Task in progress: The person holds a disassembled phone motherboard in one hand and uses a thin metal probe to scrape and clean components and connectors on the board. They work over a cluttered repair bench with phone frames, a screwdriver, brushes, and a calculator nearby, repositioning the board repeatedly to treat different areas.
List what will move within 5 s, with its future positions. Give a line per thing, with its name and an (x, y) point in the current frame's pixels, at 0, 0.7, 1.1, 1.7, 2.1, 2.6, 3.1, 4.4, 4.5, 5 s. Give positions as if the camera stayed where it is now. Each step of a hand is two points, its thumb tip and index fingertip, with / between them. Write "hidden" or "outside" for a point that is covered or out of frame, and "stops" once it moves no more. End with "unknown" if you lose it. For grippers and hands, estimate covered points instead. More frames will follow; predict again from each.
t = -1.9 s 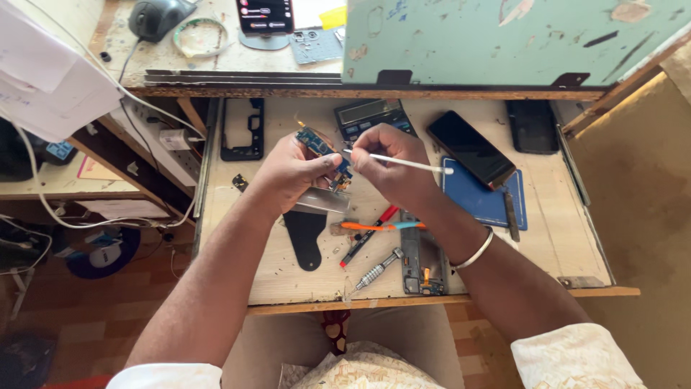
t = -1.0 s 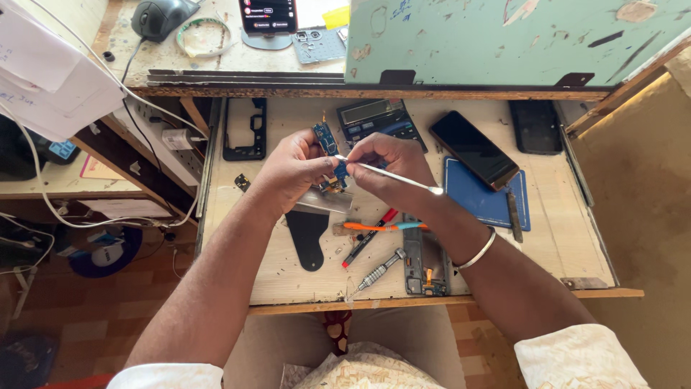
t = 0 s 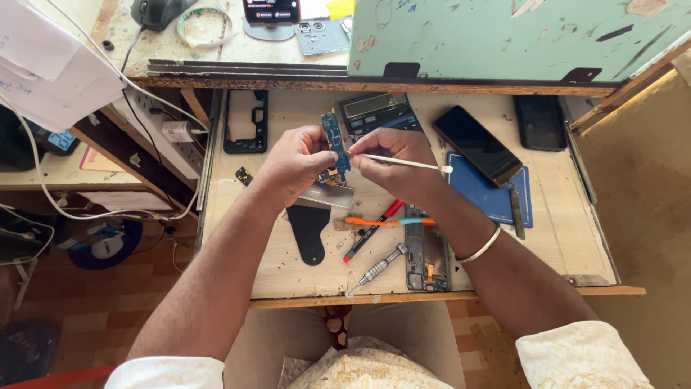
blue phone circuit board: (337, 147) (353, 149) (367, 147) (395, 146) (401, 136) (423, 124) (415, 132) (474, 120) (470, 119) (461, 109)
thin metal probe: (399, 161) (415, 163) (433, 160) (462, 163) (467, 149) (484, 133) (465, 139) (534, 111) (529, 110) (500, 103)
left hand: (342, 155)/(350, 144) (362, 154)/(365, 142) (376, 154)/(379, 142) (402, 154)/(406, 140) (409, 144)/(410, 134) (432, 130)/(434, 121) (421, 136)/(425, 129) (477, 118)/(478, 122) (475, 112)/(473, 120) (465, 103)/(463, 105)
right hand: (355, 161)/(352, 155) (372, 165)/(371, 158) (389, 165)/(385, 160) (415, 167)/(412, 160) (420, 153)/(417, 147) (444, 135)/(439, 129) (426, 143)/(425, 137) (494, 111)/(494, 105) (490, 112)/(488, 104) (468, 103)/(470, 99)

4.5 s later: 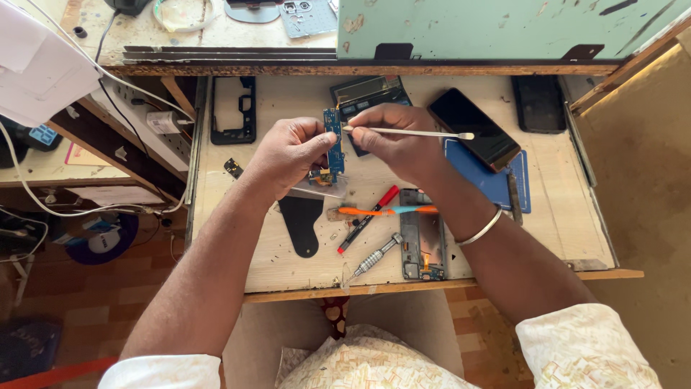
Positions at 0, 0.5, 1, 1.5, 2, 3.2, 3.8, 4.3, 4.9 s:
blue phone circuit board: (335, 144) (340, 124) (345, 116) (344, 120) (331, 124) (311, 121) (305, 126) (296, 128) (294, 132)
thin metal probe: (408, 132) (389, 115) (392, 105) (390, 109) (377, 111) (334, 136) (341, 116) (333, 103) (325, 128)
orange and blue toothbrush: (389, 212) (389, 212) (389, 212) (389, 212) (389, 212) (389, 212) (389, 212) (389, 212) (359, 196)
left hand: (338, 135)/(340, 145) (344, 116)/(345, 119) (348, 112)/(350, 116) (346, 115)/(349, 120) (333, 119)/(336, 124) (309, 118)/(309, 125) (303, 125)/(302, 131) (291, 130)/(293, 132) (291, 134)/(293, 136)
right hand: (356, 135)/(353, 124) (348, 116)/(351, 111) (355, 107)/(358, 102) (355, 113)/(358, 110) (342, 116)/(345, 111) (328, 113)/(325, 100) (336, 106)/(337, 109) (328, 103)/(335, 99) (315, 138)/(318, 136)

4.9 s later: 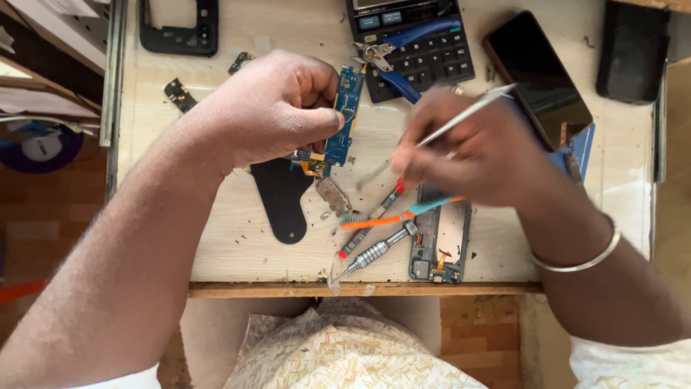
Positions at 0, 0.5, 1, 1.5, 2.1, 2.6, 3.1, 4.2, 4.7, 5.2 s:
blue phone circuit board: (343, 119) (337, 133) (333, 136) (332, 139) (328, 140) (324, 140) (323, 136) (319, 141) (314, 142) (312, 143)
thin metal probe: (441, 131) (440, 118) (432, 128) (431, 131) (424, 131) (421, 129) (422, 124) (430, 112) (425, 119) (433, 110)
orange and blue toothbrush: (412, 212) (388, 218) stops
left hand: (334, 124)/(336, 127) (327, 136)/(327, 120) (327, 141)/(326, 128) (325, 143)/(324, 128) (318, 146)/(318, 131) (313, 145)/(314, 129) (314, 141)/(316, 124) (303, 147)/(312, 130) (303, 145)/(312, 124) (304, 147)/(318, 125)
right hand: (405, 151)/(412, 146) (408, 124)/(414, 117) (402, 136)/(411, 126) (399, 131)/(407, 121) (393, 135)/(401, 126) (390, 130)/(400, 122) (386, 129)/(397, 116) (390, 116)/(403, 110) (388, 121)/(398, 115) (397, 107)/(407, 110)

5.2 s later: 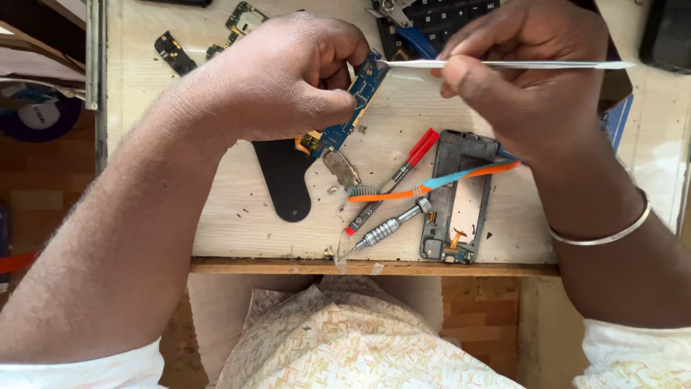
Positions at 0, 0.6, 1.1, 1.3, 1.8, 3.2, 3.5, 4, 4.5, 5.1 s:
blue phone circuit board: (354, 103) (356, 103) (356, 104) (357, 104) (353, 106) (352, 99) (351, 79) (353, 80) (348, 80) (344, 75)
thin metal probe: (505, 64) (509, 62) (514, 66) (521, 57) (517, 57) (483, 88) (482, 83) (475, 91) (466, 109) (477, 95)
left hand: (346, 107)/(360, 82) (343, 109)/(357, 85) (340, 109)/(360, 86) (341, 109)/(360, 85) (333, 108)/(352, 88) (346, 104)/(352, 76) (350, 74)/(344, 69) (347, 74)/(344, 73) (343, 75)/(345, 73) (338, 69)/(345, 66)
right hand: (462, 59)/(472, 64) (463, 57)/(472, 58) (461, 69)/(470, 68) (460, 60)/(470, 58) (462, 61)/(468, 64) (432, 94)/(444, 91) (434, 89)/(443, 87) (431, 88)/(440, 86) (422, 109)/(433, 103) (426, 103)/(439, 108)

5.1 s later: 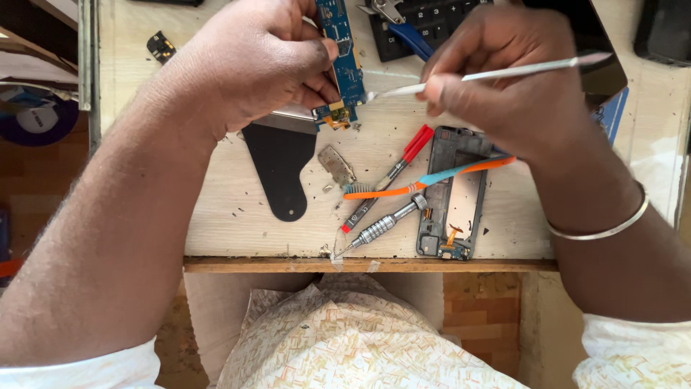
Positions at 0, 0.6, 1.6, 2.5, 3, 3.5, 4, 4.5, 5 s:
blue phone circuit board: (342, 58) (341, 55) (338, 54) (337, 53) (326, 56) (324, 51) (332, 40) (347, 46) (348, 47)
thin metal probe: (488, 75) (485, 66) (481, 81) (468, 91) (448, 102) (441, 86) (445, 76) (448, 85) (447, 90)
left hand: (336, 51)/(343, 49) (338, 46)/(343, 44) (336, 47)/(341, 47) (333, 44)/(322, 40) (319, 44)/(312, 41) (315, 42)/(313, 36) (325, 31)/(321, 23) (340, 37)/(339, 29) (338, 38)/(340, 30)
right hand: (432, 86)/(446, 90) (428, 73)/(438, 76) (419, 89)/(430, 88) (416, 95)/(422, 88) (390, 107)/(385, 98) (389, 95)/(386, 88) (392, 83)/(393, 80) (398, 92)/(401, 89) (397, 95)/(403, 90)

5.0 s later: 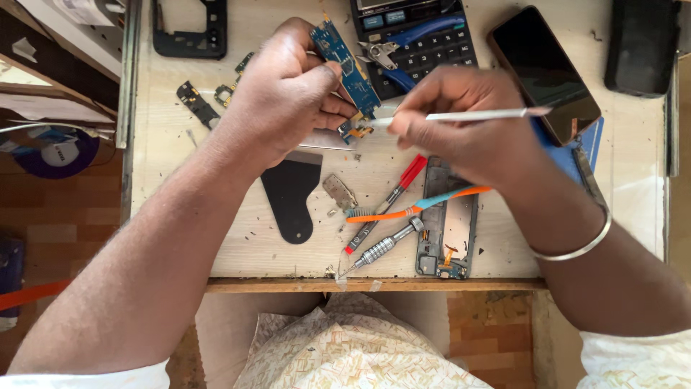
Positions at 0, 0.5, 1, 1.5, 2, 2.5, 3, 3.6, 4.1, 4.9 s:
blue phone circuit board: (347, 73) (344, 70) (344, 70) (342, 71) (354, 86) (369, 124) (365, 136) (366, 145) (362, 140) (362, 138)
thin metal probe: (458, 117) (469, 109) (480, 100) (468, 109) (480, 110) (480, 109) (488, 103) (490, 99) (488, 101) (479, 113)
left hand: (336, 65)/(337, 57) (335, 62)/(336, 53) (332, 62)/(333, 54) (328, 65)/(329, 56) (344, 78)/(347, 66) (369, 116)/(368, 109) (361, 125)/(363, 120) (362, 130)/(367, 118) (359, 126)/(361, 121) (355, 125)/(355, 120)
right hand: (402, 123)/(408, 117) (404, 119)/(412, 115) (418, 106)/(424, 104) (412, 110)/(420, 106) (414, 110)/(421, 105) (414, 112)/(422, 103) (421, 108)/(428, 102) (424, 104)/(431, 99) (420, 111)/(427, 105) (412, 122)/(419, 116)

